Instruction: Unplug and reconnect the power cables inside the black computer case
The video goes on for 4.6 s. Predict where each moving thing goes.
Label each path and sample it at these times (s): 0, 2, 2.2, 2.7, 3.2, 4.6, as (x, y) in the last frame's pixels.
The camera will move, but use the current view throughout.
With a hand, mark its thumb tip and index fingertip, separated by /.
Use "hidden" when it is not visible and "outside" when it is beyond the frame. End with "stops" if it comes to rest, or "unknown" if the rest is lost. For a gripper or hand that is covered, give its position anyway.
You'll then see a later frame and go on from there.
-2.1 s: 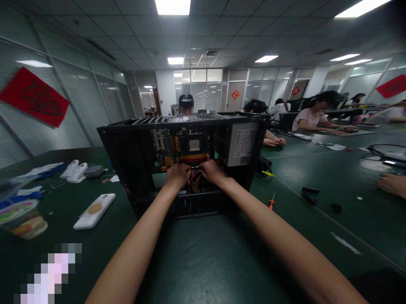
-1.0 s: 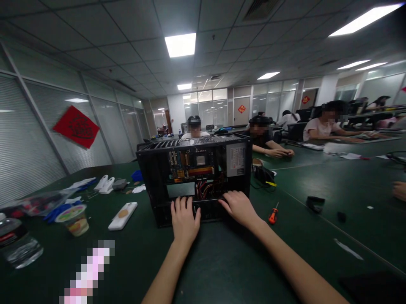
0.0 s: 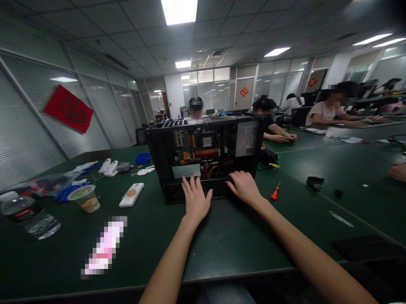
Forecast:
black computer case: (206, 159) hidden hidden hidden (188, 166) (205, 155)

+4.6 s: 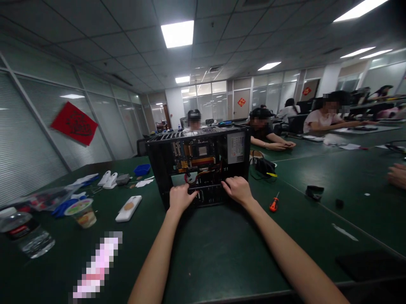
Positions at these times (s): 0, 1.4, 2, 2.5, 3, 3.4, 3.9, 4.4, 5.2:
bundle of multicolored power cables: (198, 178) (197, 170) (210, 162) (206, 160) (201, 162) (199, 161) (200, 162) (203, 165) (199, 162)
left hand: (196, 190)/(188, 190) (198, 172)/(195, 172) (208, 171)/(207, 155) (206, 173)/(204, 149) (198, 172)/(201, 155) (196, 170)/(198, 154) (199, 169)/(201, 154) (200, 170)/(202, 153) (196, 169)/(199, 152)
right hand: (222, 181)/(228, 185) (208, 171)/(206, 164) (214, 149)/(215, 159) (198, 165)/(204, 166) (197, 168)/(199, 171) (196, 167)/(192, 162) (201, 168)/(191, 159) (202, 168)/(192, 158) (198, 167)/(189, 153)

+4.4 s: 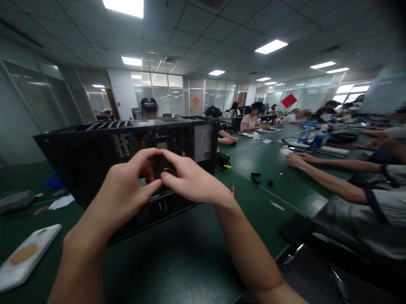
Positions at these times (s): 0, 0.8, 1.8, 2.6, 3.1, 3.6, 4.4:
bundle of multicolored power cables: (165, 170) (158, 167) (160, 180) (173, 168) (165, 172) (164, 181) (167, 180)
left hand: (161, 178)/(163, 153) (154, 178)/(158, 152) (159, 191)/(167, 165) (166, 166)/(168, 155) (153, 166)/(155, 155) (156, 174)/(157, 172) (163, 177)/(165, 174)
right hand: (163, 175)/(147, 161) (157, 174)/(141, 154) (161, 185)/(144, 157) (167, 157)/(160, 139) (177, 164)/(156, 145) (173, 172)/(171, 174) (174, 175)/(172, 175)

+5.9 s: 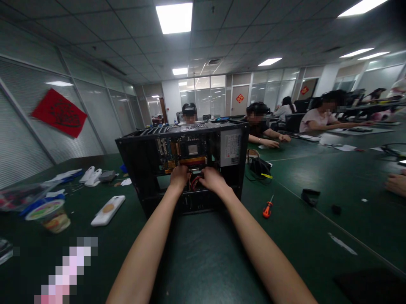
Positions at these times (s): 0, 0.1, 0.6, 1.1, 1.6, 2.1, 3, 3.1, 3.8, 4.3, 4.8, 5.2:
left hand: (189, 174)/(188, 173) (189, 174)/(188, 173) (199, 174)/(194, 183) (198, 180)/(193, 186) (196, 181)/(192, 186) (195, 180)/(192, 186) (195, 179)/(191, 184) (195, 179)/(190, 183) (195, 179)/(191, 183) (191, 173)/(190, 175) stops
right hand: (200, 178)/(202, 178) (199, 179)/(201, 178) (201, 176)/(201, 174) (204, 174)/(199, 173) (202, 171)/(197, 171) (201, 170)/(199, 171) (200, 171)/(200, 174) stops

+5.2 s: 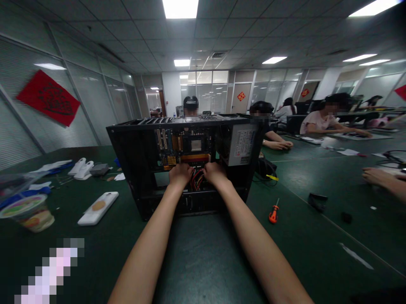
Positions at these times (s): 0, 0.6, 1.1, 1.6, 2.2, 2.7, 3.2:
left hand: (193, 168)/(189, 171) (190, 169)/(190, 171) (192, 168)/(189, 171) (191, 166)/(189, 170) (192, 200)/(189, 191) (194, 205)/(188, 190) (195, 202)/(189, 189)
right hand: (203, 169)/(205, 172) (203, 170)/(205, 172) (203, 170)/(205, 172) (203, 168)/(205, 171) (213, 189)/(221, 192) (211, 193)/(221, 194) (211, 192)/(221, 193)

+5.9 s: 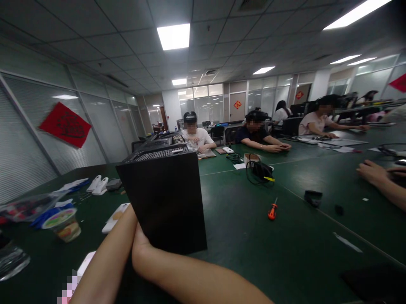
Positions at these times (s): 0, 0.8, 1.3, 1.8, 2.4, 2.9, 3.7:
black computer case: hidden (189, 189) (191, 172) (194, 171) (194, 169) stops

